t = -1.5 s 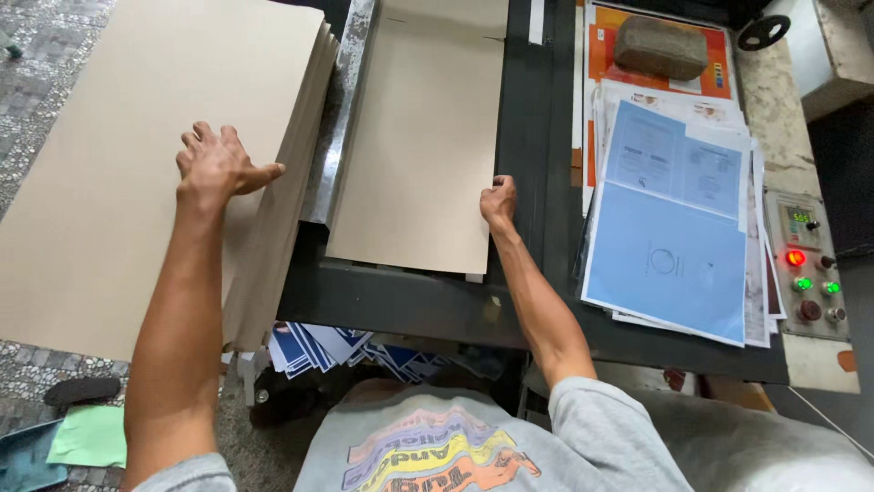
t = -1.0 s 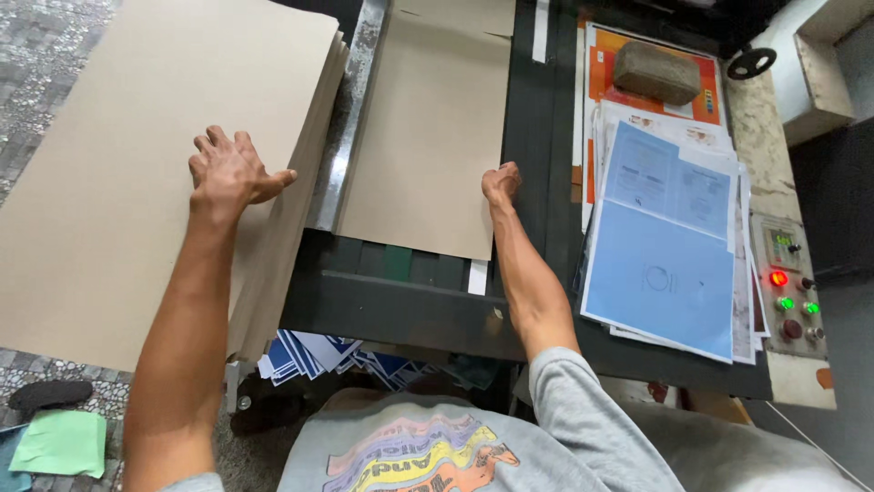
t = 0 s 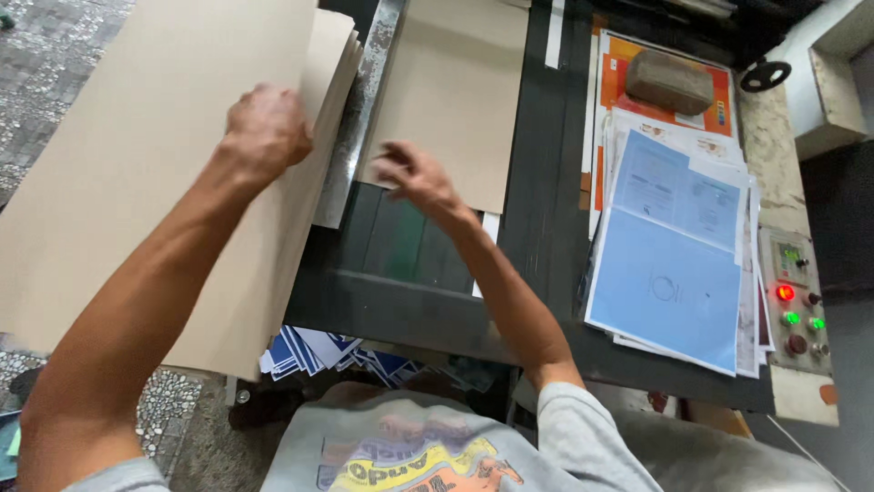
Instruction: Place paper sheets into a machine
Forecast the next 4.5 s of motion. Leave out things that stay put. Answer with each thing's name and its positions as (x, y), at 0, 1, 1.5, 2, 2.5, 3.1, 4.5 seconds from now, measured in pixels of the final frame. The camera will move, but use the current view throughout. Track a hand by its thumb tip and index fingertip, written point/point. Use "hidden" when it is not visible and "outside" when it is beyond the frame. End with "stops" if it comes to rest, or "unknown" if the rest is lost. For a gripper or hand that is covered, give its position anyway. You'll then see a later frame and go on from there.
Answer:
tan paperboard sheet: (164, 157) (441, 275) (423, 268) (428, 228) (430, 202) (436, 169) (439, 118)
left hand: (300, 127)/(285, 142) (325, 155)/(272, 112) (324, 152)/(272, 109) (317, 150)/(265, 114) (312, 148)/(260, 113) (311, 151)/(262, 115) (297, 155)/(255, 133)
right hand: (378, 168)/(382, 142) (513, 304)/(509, 297) (488, 299)/(490, 297) (489, 253)/(491, 259) (489, 223)/(506, 221) (496, 201)/(504, 184) (500, 158)/(511, 153)

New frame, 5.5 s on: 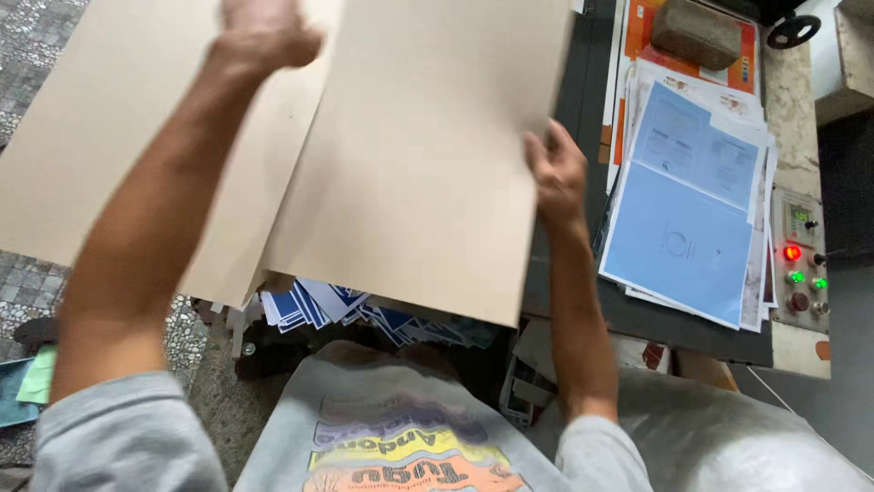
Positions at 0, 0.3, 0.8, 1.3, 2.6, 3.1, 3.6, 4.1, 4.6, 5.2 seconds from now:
tan paperboard sheet: (423, 137) (476, 185) (434, 224) (442, 193) (450, 123) (451, 98) (447, 83) (470, 4) stops
tan paperboard sheet: (150, 109) (150, 109) (150, 109) (150, 109) (150, 109) (150, 109) (163, 95) (219, 82) (450, 124) (434, 213)
left hand: (318, 34)/(284, 34) (286, 127)/(225, 79) (323, 133)/(242, 75) (322, 133)/(241, 74) (309, 144)/(216, 73) (308, 138)/(222, 79) (275, 140)/(268, 149) (352, 97)/(345, 106) (319, 84)/(279, 67) (331, 102)/(279, 58)
right hand: (527, 134)/(522, 122) (556, 235)/(554, 226) (504, 261)/(501, 254) (504, 225)/(510, 222) (513, 172)/(520, 145) (512, 144)/(517, 131) (512, 120)/(515, 113) (382, 142)/(385, 118) (521, 224)/(515, 217) (493, 287)/(492, 284)

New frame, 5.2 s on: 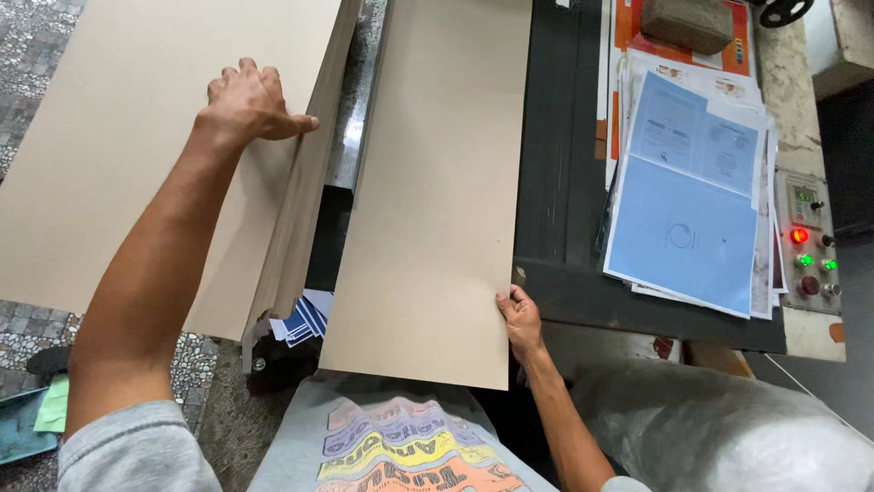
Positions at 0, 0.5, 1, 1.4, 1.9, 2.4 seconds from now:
tan paperboard sheet: (433, 225) (431, 222) (432, 213) (435, 192) (438, 162) (439, 140)
right hand: (498, 294)/(496, 289) (496, 297)/(494, 295) (496, 285)/(493, 282) (496, 254)/(498, 251) (499, 222)/(510, 212) (508, 198)/(515, 189)

